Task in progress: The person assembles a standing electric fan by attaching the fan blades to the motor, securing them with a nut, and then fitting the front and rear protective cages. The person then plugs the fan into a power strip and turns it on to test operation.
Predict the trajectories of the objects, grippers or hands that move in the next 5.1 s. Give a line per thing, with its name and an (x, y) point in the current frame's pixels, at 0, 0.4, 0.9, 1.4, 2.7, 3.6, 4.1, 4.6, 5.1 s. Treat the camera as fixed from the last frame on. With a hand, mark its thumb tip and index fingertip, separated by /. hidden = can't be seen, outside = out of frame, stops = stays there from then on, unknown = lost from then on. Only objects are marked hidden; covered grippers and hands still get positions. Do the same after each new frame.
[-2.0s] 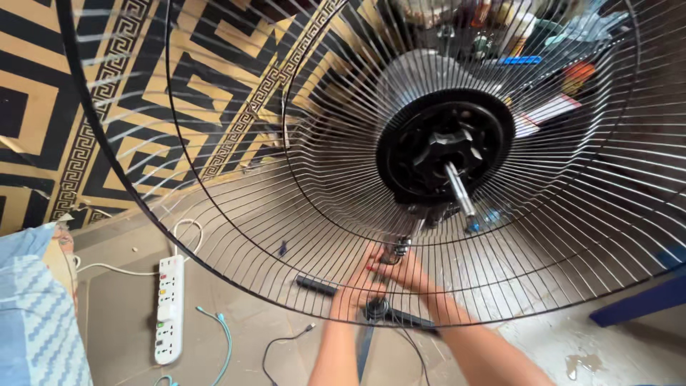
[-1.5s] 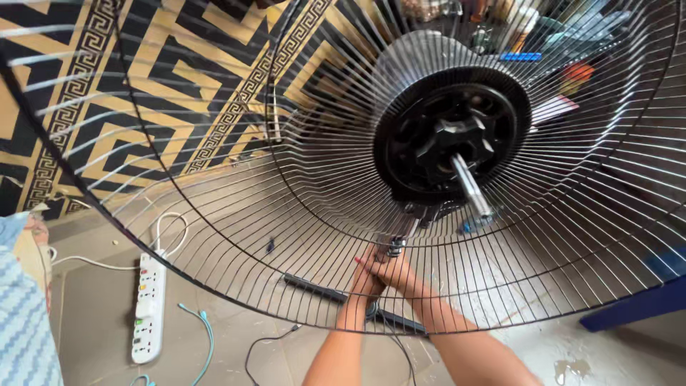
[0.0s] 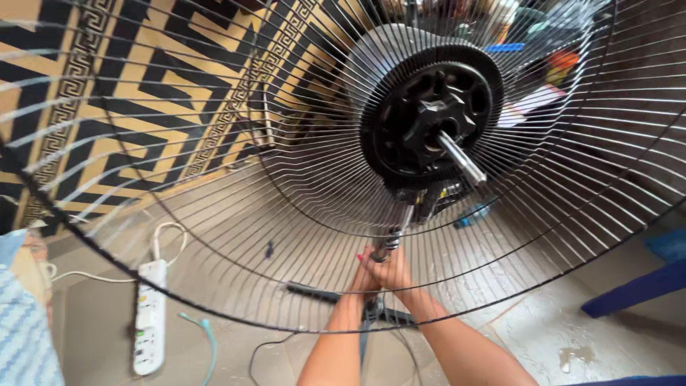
black standing fan with rear wire cage: (431, 120) (440, 105) (437, 113) (428, 107) (422, 117) (393, 148) (399, 51) outside outside
left hand: (393, 263)/(392, 246) (398, 259)/(395, 236) (380, 249)/(394, 246) (389, 267)/(385, 245) (397, 281)/(399, 240) (372, 267)/(359, 230) (384, 235)/(379, 197) (413, 203)/(404, 160) (407, 213)/(395, 182)
right hand: (362, 257)/(370, 252) (367, 264)/(369, 256) (367, 262)/(379, 257) (372, 276)/(366, 262) (372, 271)/(381, 261) (363, 277)/(367, 270) (364, 268)/(369, 251) (360, 264)/(368, 251) (374, 269)/(370, 247)

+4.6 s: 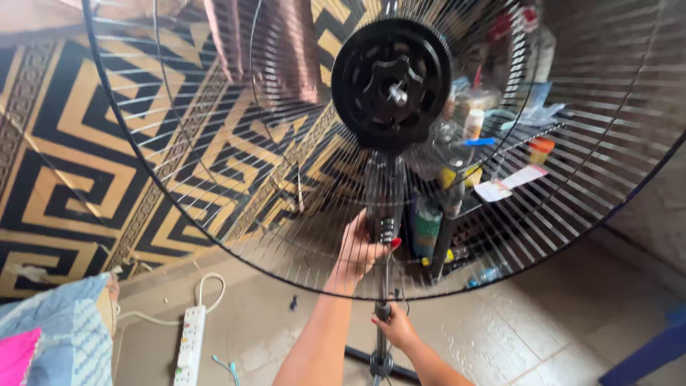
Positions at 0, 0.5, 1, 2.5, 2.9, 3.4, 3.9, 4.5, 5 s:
black standing fan with rear wire cage: (390, 84) (392, 106) (387, 96) (387, 116) (386, 117) (393, 106) (406, 94) (417, 93) (417, 93)
left hand: (395, 245)/(388, 215) (394, 256)/(385, 233) (396, 250)/(384, 225) (399, 249)/(386, 223) (400, 248)/(386, 219) (403, 248)/(388, 222) (412, 259)/(389, 213) outside/(339, 358) outside/(430, 382)
right hand: (367, 315)/(374, 303) (379, 318)/(375, 298) (380, 321)/(379, 304) (380, 325)/(380, 305) (379, 321)/(383, 303) (375, 317)/(384, 305) (407, 313)/(410, 302) outside outside

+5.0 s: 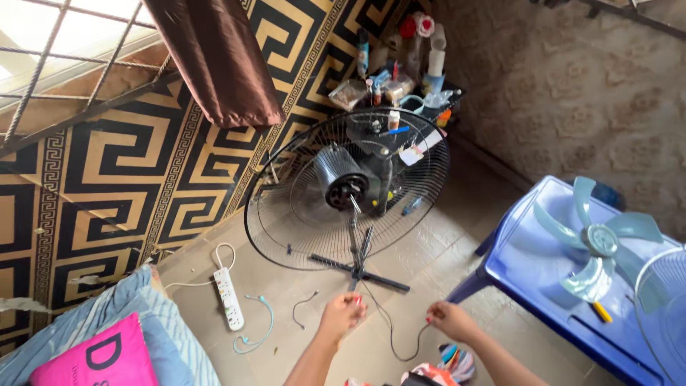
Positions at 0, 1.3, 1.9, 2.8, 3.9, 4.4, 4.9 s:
grey-blue five-blade fan propeller: (600, 240) (600, 240) (600, 240) (600, 240) (616, 250) (620, 238) (538, 227)
left hand: (359, 302)/(360, 299) (324, 275)/(324, 272) (314, 259)/(315, 255) (363, 261)/(365, 259) (504, 292)/(502, 291) (477, 285)/(475, 285) (495, 243)/(472, 231)
right hand: (425, 318)/(428, 311) (357, 200)/(355, 214) (346, 205)/(342, 214) (407, 268)/(410, 256) (581, 310)/(571, 311) (580, 303)/(578, 299) (571, 301)/(562, 294)

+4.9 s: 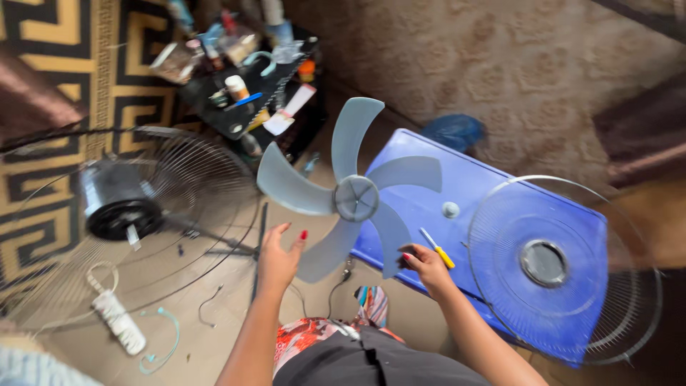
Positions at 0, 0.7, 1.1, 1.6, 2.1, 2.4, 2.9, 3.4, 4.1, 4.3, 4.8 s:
grey-blue five-blade fan propeller: (356, 198) (222, 268) (172, 296) (151, 276) (155, 271) (151, 272) (150, 270) (157, 265) (147, 265) (186, 253) (190, 248)
left hand: (304, 235)/(286, 224) (180, 302)/(182, 291) (133, 324)/(121, 324) (99, 314)/(89, 312) (110, 304)/(103, 298) (103, 304)/(100, 297) (109, 288)/(111, 287) (116, 308)/(116, 268) (12, 318)/(23, 290) outside outside
right hand: (405, 256)/(399, 251) (303, 264)/(297, 259) (194, 291)/(198, 255) (178, 268)/(178, 256) (182, 266)/(182, 254) (186, 266)/(185, 256) (179, 270)/(182, 256) (181, 263)/(193, 257) (184, 258)/(188, 252) (187, 255)/(189, 250) (188, 254)/(203, 249)

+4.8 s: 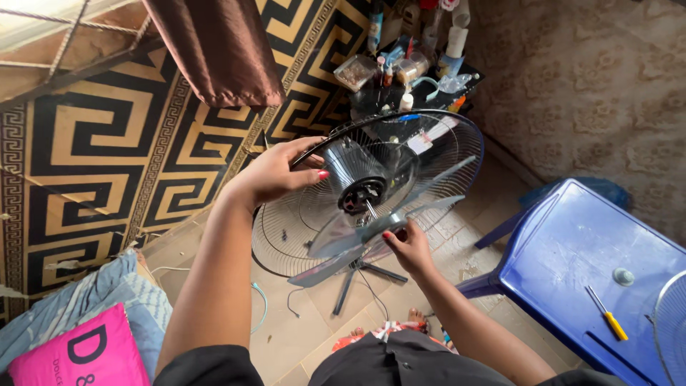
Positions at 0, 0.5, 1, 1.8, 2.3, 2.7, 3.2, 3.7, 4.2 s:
grey-blue five-blade fan propeller: (382, 227) (379, 225) (377, 222) (384, 221) (396, 216) (398, 220) (396, 222) (388, 201) (394, 210)
left hand: (322, 180)/(327, 140) (303, 186)/(322, 148) (298, 184)/(320, 147) (307, 189)/(320, 150) (344, 146)/(332, 133) (351, 150)/(333, 145) stops
right hand: (384, 233)/(394, 232) (384, 229)/(379, 228) (378, 228)/(393, 200) (388, 229)/(384, 213) (394, 230)/(396, 204) (390, 230)/(418, 195) (374, 245)/(422, 208) (373, 216)/(405, 195) (380, 230)/(419, 199)

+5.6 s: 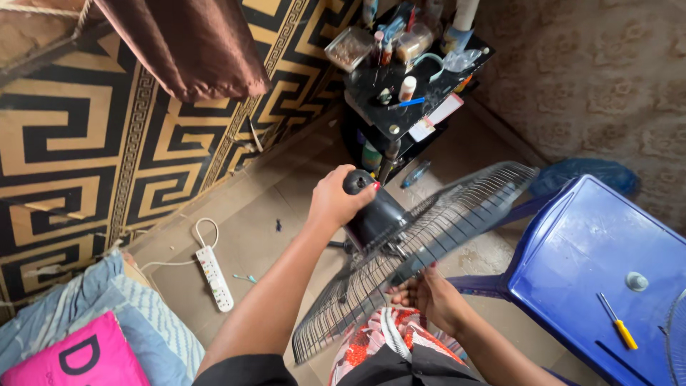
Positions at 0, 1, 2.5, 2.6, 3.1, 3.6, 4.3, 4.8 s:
black standing fan with rear wire cage: (388, 238) (386, 238) (387, 242) (386, 241) (377, 225) (366, 195) (396, 195) (481, 256)
grey-blue five-blade fan propeller: (427, 261) (429, 278) (430, 271) (424, 270) (426, 256) (442, 261) (493, 279) (493, 279)
left hand: (374, 192)/(355, 170) (370, 198)/(350, 171) (370, 195)/(349, 169) (369, 196)/(349, 170) (359, 180)/(336, 164) (333, 176)/(319, 148) (306, 164)/(300, 151) (490, 279)/(491, 263)
right hand: (433, 265)/(402, 281) (425, 313)/(431, 298) (414, 296)/(421, 288) (410, 289)/(418, 282) (400, 265)/(419, 243) (404, 283)/(416, 248) (553, 328)/(567, 317) (618, 314)/(632, 307)

